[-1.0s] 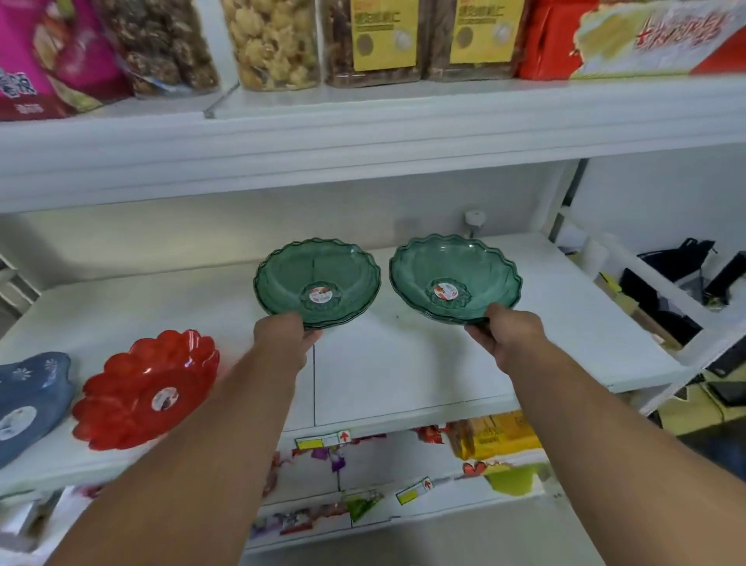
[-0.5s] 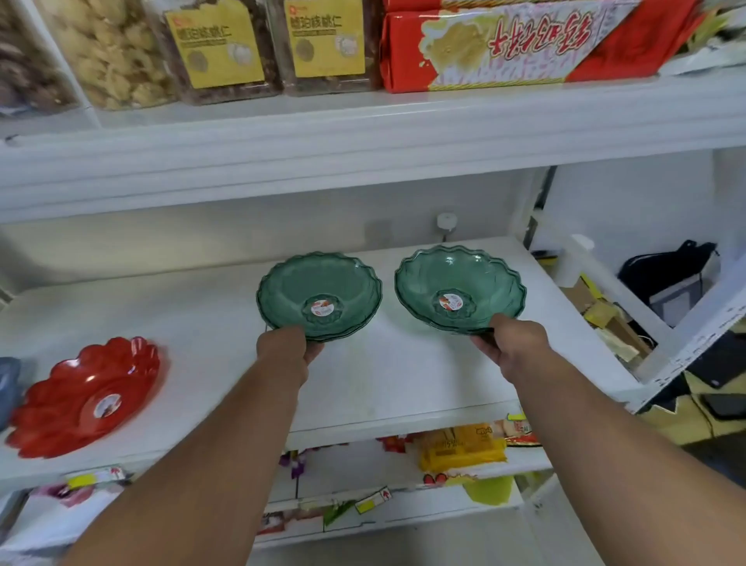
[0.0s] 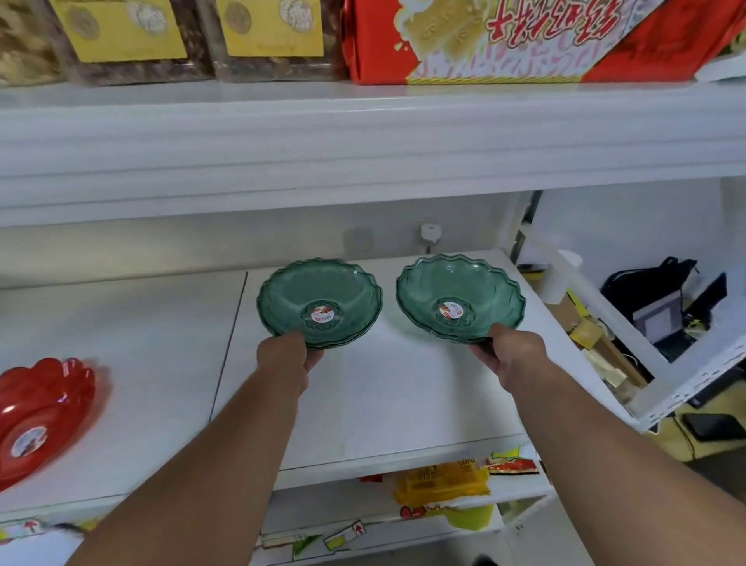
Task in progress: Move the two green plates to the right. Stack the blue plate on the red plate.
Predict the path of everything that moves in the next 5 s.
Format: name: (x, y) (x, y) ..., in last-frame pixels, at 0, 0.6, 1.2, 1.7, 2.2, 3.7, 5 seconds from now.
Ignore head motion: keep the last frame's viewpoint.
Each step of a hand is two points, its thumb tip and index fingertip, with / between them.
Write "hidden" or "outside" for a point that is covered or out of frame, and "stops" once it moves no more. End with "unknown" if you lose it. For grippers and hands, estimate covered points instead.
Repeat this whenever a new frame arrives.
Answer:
green scalloped plate: (319, 303) (328, 295) (335, 287) stops
green scalloped plate: (459, 299) (451, 285) (455, 280) stops
red scalloped plate: (29, 422) (29, 422) (29, 422) (29, 422) (29, 422) (29, 422) (63, 423)
left hand: (306, 336)/(301, 330) (325, 327)/(317, 321) (334, 314)/(327, 310) (318, 316)/(313, 324) (266, 382)/(240, 357) outside outside
right hand: (486, 332)/(484, 328) (479, 310)/(478, 308) (479, 302)/(477, 301) (476, 315)/(475, 323) (329, 363)/(339, 333) outside (2, 428)/(26, 401)

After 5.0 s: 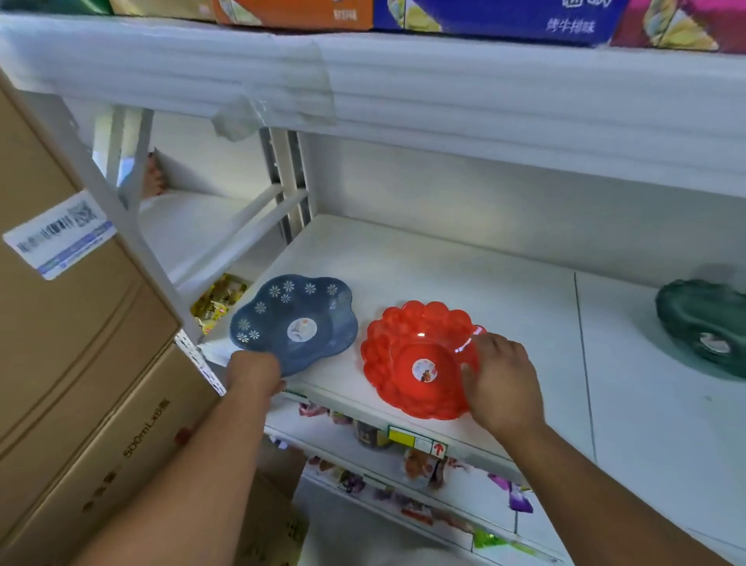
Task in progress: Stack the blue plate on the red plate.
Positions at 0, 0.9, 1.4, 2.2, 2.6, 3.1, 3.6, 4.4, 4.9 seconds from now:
blue flower-shaped plate: (295, 322) (407, 316) (431, 355) (430, 356) (473, 353) (642, 403) (745, 463) outside outside
red scalloped plate: (422, 359) (428, 381) (411, 404) (405, 414) (442, 413) (589, 469) (682, 531) outside outside
left hand: (266, 360)/(261, 360) (352, 339)/(356, 336) (370, 353)/(374, 355) (371, 353)/(384, 355) (416, 344)/(433, 344) (580, 388)/(605, 403) (675, 437)/(698, 458) outside outside
right hand: (467, 365)/(472, 346) (494, 387)/(483, 397) (499, 397)/(483, 393) (496, 378)/(482, 397) (555, 386)/(538, 407) outside outside outside outside

